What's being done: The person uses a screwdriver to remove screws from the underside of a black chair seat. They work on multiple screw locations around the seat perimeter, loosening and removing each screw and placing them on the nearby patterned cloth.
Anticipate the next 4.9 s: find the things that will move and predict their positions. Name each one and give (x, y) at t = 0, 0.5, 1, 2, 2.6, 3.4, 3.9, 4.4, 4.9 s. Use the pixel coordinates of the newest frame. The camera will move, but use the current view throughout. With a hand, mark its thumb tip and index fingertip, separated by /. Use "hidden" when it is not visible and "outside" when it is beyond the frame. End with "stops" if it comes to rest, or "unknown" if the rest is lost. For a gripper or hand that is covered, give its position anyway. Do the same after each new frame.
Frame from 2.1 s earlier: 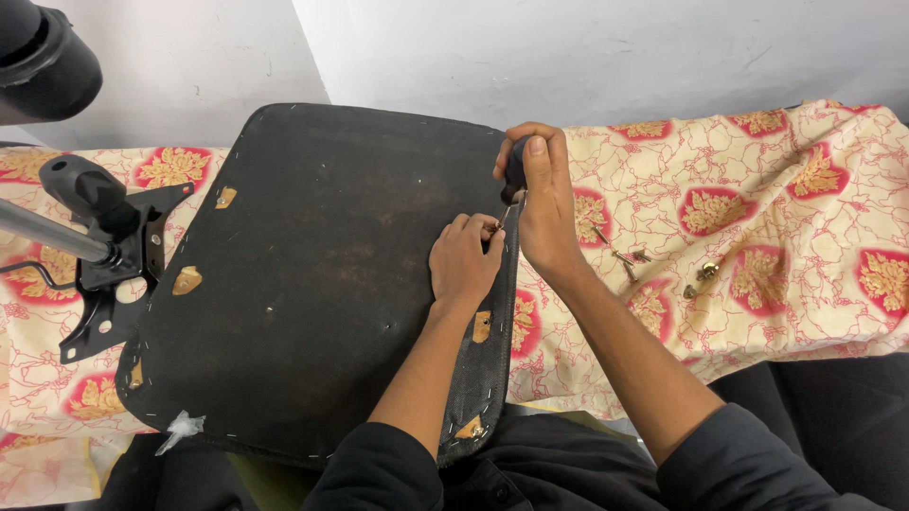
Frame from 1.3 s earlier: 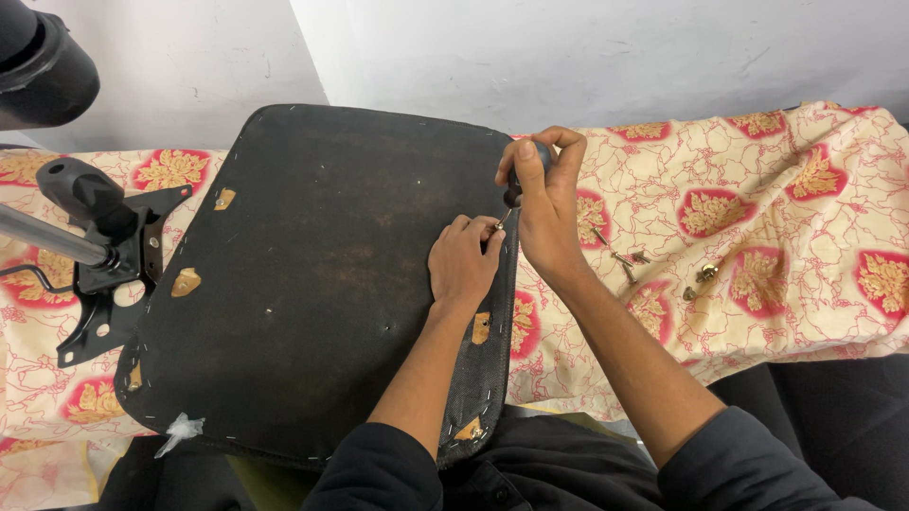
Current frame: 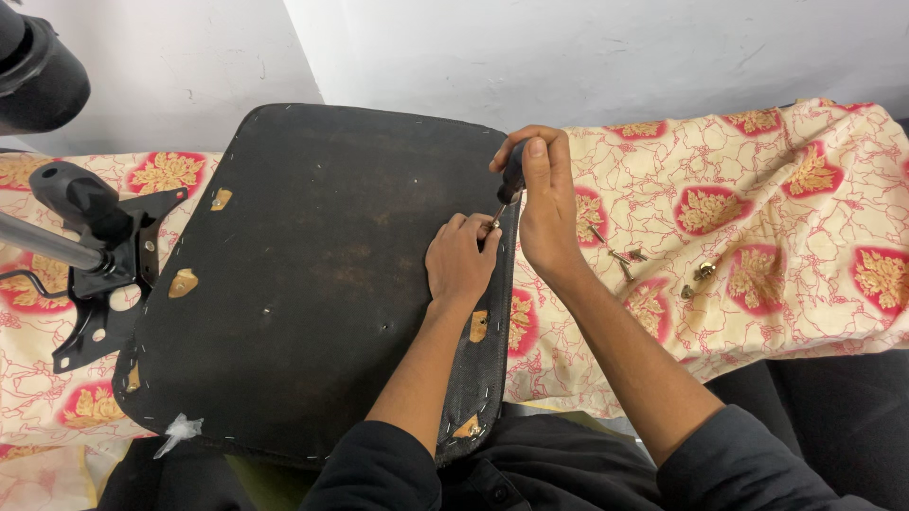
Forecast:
right hand: (540, 140)/(514, 141) (531, 145)/(515, 148) (542, 139)/(515, 149) (529, 150)/(529, 149) (552, 137)/(507, 141) (519, 151)/(520, 146) (520, 149)/(528, 146) (526, 147)/(532, 146) (530, 143)/(532, 142)

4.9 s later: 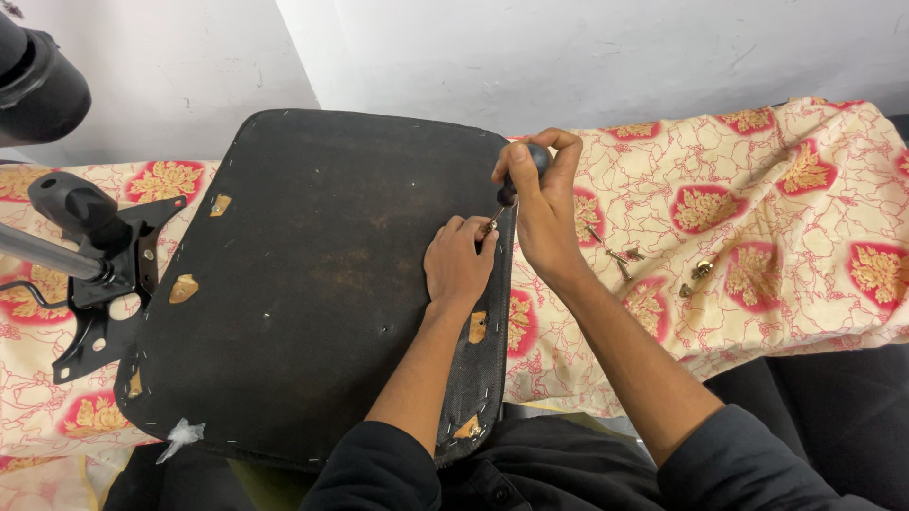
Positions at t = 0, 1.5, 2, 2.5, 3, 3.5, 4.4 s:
right hand: (523, 146)/(525, 145) (540, 145)/(515, 149) (535, 147)/(503, 136) (525, 140)/(500, 142) (523, 142)/(496, 142) (528, 143)/(512, 149) (514, 143)/(524, 139)

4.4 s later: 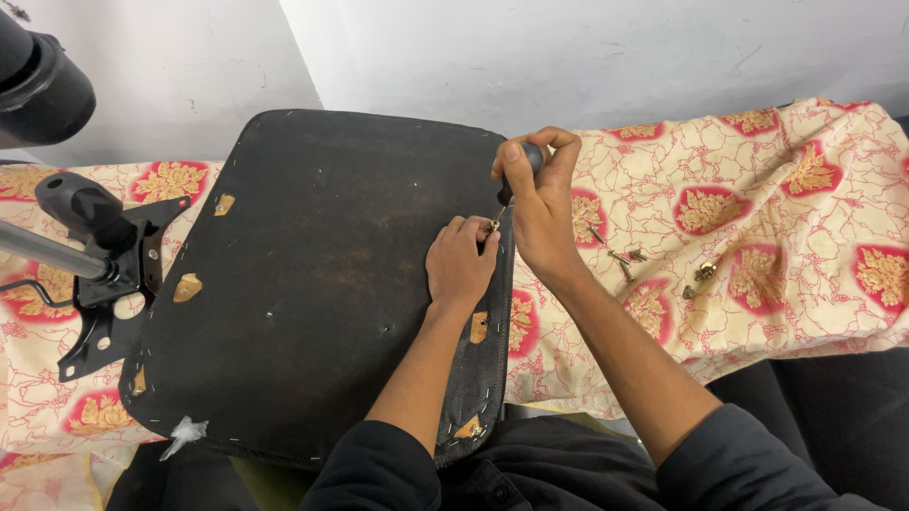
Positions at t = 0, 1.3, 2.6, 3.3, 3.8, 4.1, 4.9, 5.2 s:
black-handled screwdriver: (513, 179) (510, 178) (520, 176) (511, 180) (491, 224) (548, 203) (547, 186) (538, 177)
right hand: (517, 144)/(527, 140) (529, 142)/(507, 143) (528, 143)/(533, 135) (527, 143)/(525, 143) (542, 166)/(498, 197) (649, 144)/(571, 166) (647, 112)/(572, 147) (637, 103)/(567, 138)

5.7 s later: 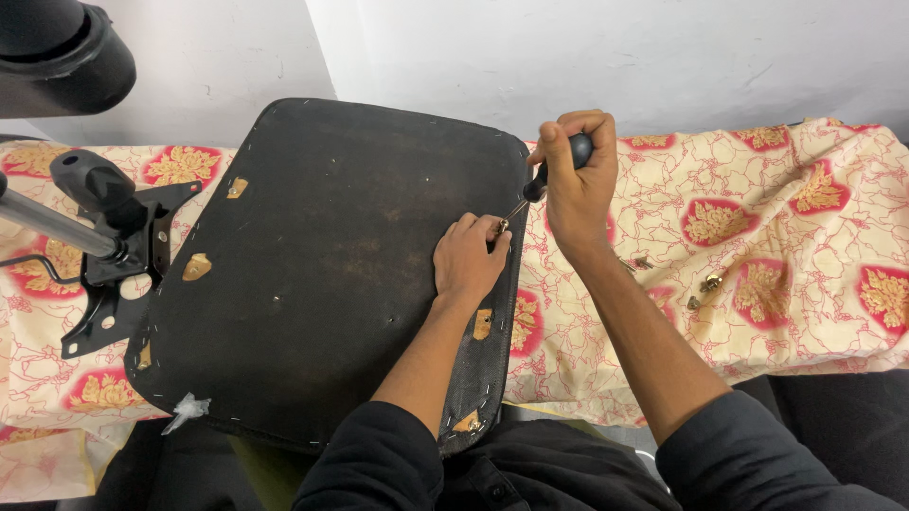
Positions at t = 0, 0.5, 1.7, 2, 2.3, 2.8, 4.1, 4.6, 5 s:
right hand: (552, 124)/(560, 135) (563, 124)/(549, 113) (569, 123)/(570, 115) (576, 127)/(547, 121) (556, 123)/(552, 113) (554, 124)/(545, 114) (548, 132)/(545, 119) (551, 127)/(556, 114) (551, 128)/(535, 116)

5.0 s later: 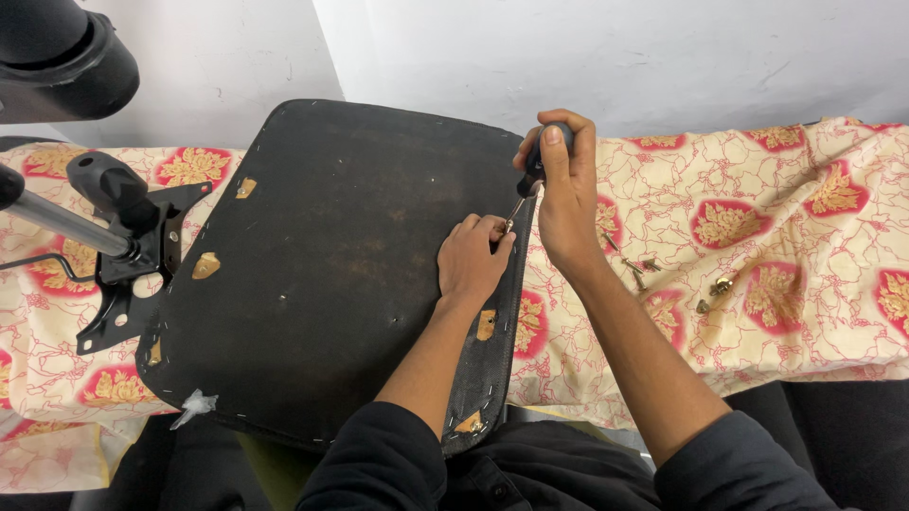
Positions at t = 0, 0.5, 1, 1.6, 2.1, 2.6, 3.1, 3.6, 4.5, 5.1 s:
black-handled screwdriver: (537, 166) (539, 164) (535, 167) (537, 168) (540, 165) (524, 163) (543, 161) (535, 162) (566, 168) (562, 233)
left hand: (510, 236)/(503, 230) (510, 236)/(503, 229) (510, 237)/(504, 229) (508, 233)/(503, 226) (508, 233)/(503, 227) (507, 231)/(498, 229) (510, 231)/(502, 222) (512, 230)/(505, 226) (510, 230)/(504, 227) (535, 242)/(533, 226)
right hand: (554, 130)/(539, 119) (571, 125)/(548, 119) (564, 132)/(539, 127) (563, 130)/(559, 127) (576, 128)/(553, 118) (548, 130)/(524, 111) (579, 122)/(549, 109) (543, 124)/(544, 110) (588, 119)/(586, 106) (537, 236)/(547, 227)

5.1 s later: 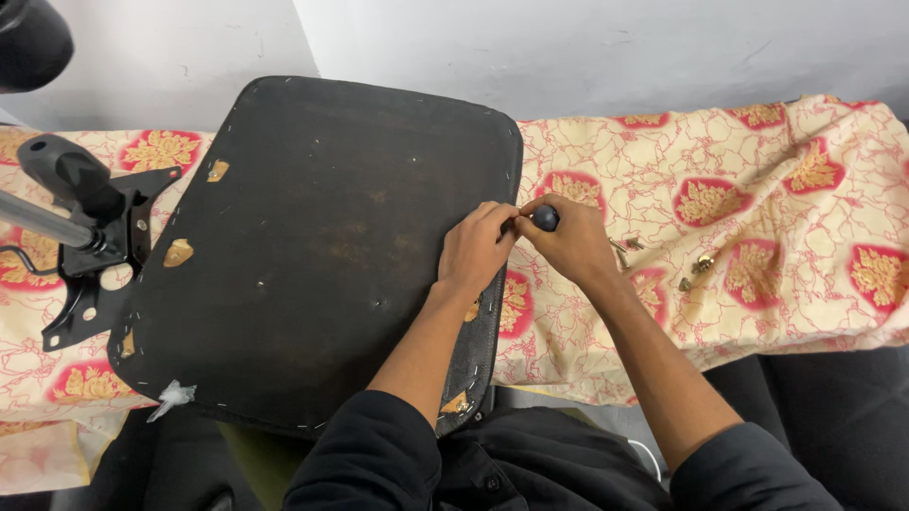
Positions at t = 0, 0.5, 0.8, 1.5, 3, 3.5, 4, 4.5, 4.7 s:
black-handled screwdriver: (544, 217) (619, 233) (590, 228) (543, 314) (538, 174) (514, 165) (263, 238) (222, 268) (223, 261)
black chair seat: (322, 250) (322, 250) (327, 251) (342, 265) (447, 251) (455, 252) (467, 248) stops
left hand: (517, 227)/(515, 210) (568, 247)/(569, 228) (538, 225)/(534, 208) (212, 273)/(150, 267) (309, 286)/(310, 311) (318, 310)/(315, 343) (303, 313)/(277, 292) (292, 299)/(283, 288) (288, 295)/(275, 285)
right hand: (519, 221)/(529, 212) (604, 235)/(614, 232) (569, 235)/(581, 232) (466, 267)/(499, 287) (529, 186)/(547, 184) (507, 182)/(525, 170) (220, 172)/(247, 206) (169, 226)/(202, 233) (182, 230)/(187, 229)

